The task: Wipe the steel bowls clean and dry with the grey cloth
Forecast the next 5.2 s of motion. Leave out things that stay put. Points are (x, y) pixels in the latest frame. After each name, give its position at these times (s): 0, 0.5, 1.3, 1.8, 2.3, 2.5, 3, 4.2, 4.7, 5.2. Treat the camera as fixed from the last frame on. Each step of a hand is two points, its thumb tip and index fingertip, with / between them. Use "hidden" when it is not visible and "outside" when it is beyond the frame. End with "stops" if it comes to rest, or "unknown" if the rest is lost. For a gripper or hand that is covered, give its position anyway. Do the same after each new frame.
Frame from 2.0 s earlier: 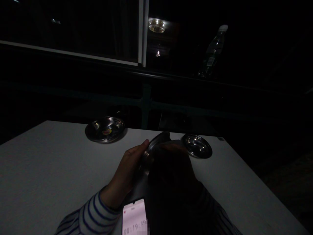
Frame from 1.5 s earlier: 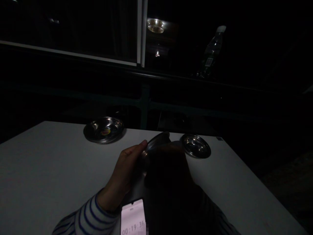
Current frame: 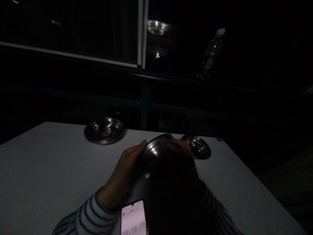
grey cloth: (167, 151) (170, 145) (165, 151) (173, 151) (170, 147) (173, 150) (169, 147) (167, 146) (165, 151) (167, 152)
left hand: (148, 141)/(154, 152) (151, 145)/(154, 152) (149, 142)/(152, 157) (146, 141)/(149, 161) unknown
right hand: (167, 154)/(164, 145) (151, 173)/(147, 159) (160, 163)/(158, 150) (168, 153)/(165, 144) (150, 169)/(148, 158) (170, 151)/(166, 143) (147, 172)/(145, 158) (150, 167)/(150, 150) (159, 159)/(158, 146) (162, 158)/(160, 144)

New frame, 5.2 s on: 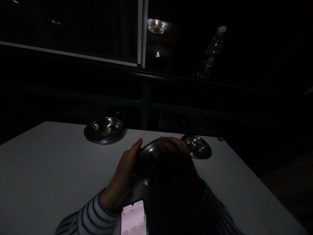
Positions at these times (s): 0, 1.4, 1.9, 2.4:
steel bowl: (154, 161) (156, 168) (151, 177) (151, 174)
grey cloth: (167, 151) (177, 146) (170, 148) (166, 147)
left hand: (142, 140)/(144, 157) (144, 145)/(148, 153) (138, 150)/(145, 158) (134, 153)/(139, 156)
right hand: (162, 158)/(160, 144) (164, 174)/(156, 152) (150, 178)/(144, 161) (152, 169)/(143, 156)

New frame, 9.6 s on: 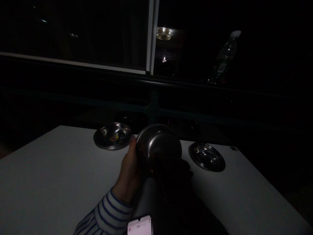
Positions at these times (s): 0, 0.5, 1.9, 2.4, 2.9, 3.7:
steel bowl: (158, 149) (159, 150) (161, 158) (164, 157) (161, 155) (166, 159)
grey cloth: (164, 161) (163, 167) (172, 149) (163, 158) (177, 149) (171, 153)
left hand: (138, 138)/(146, 139) (140, 139)/(149, 142) (147, 139)/(152, 148) (145, 139)/(148, 141) (142, 139)/(149, 141) (146, 140)/(152, 143)
right hand: (157, 173)/(151, 157) (159, 173)/(153, 158) (163, 169)/(161, 153) (160, 167)/(153, 157) (164, 166)/(159, 152) (168, 166)/(162, 151)

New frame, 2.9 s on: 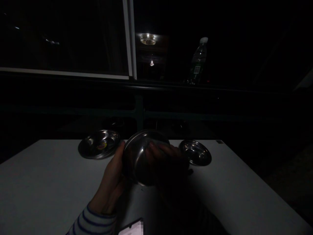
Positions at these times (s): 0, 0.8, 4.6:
grey cloth: (159, 149) (154, 154) (149, 161)
right hand: (147, 168)/(141, 155) (151, 168)/(144, 153) (145, 176)/(137, 165)

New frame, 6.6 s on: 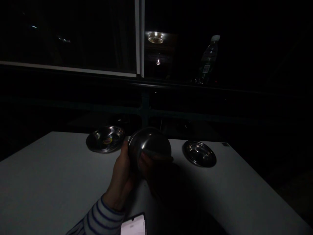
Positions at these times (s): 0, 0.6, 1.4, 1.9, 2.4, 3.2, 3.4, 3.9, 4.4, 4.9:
steel bowl: (149, 152) (145, 145) (151, 152) (152, 154) (151, 152) (149, 147) (148, 146) (153, 150) (151, 150) (153, 153)
grey cloth: (154, 158) (162, 148) (158, 158) (157, 159) (158, 155) (158, 161) (158, 160) (157, 162) (160, 159) (166, 153)
left hand: (129, 143)/(137, 142) (121, 137)/(130, 134) (131, 141)/(139, 141) (132, 141)/(139, 140) (131, 142)/(138, 140) (129, 140)/(136, 137) (130, 140)/(137, 137) stops
right hand: (147, 174)/(140, 161) (164, 161)/(155, 149) (160, 165)/(152, 153) (159, 165)/(151, 154) (156, 168)/(150, 154) (155, 174)/(149, 160) (156, 172)/(150, 160) (159, 168)/(153, 157) (164, 167)/(158, 156) (164, 165)/(158, 155)

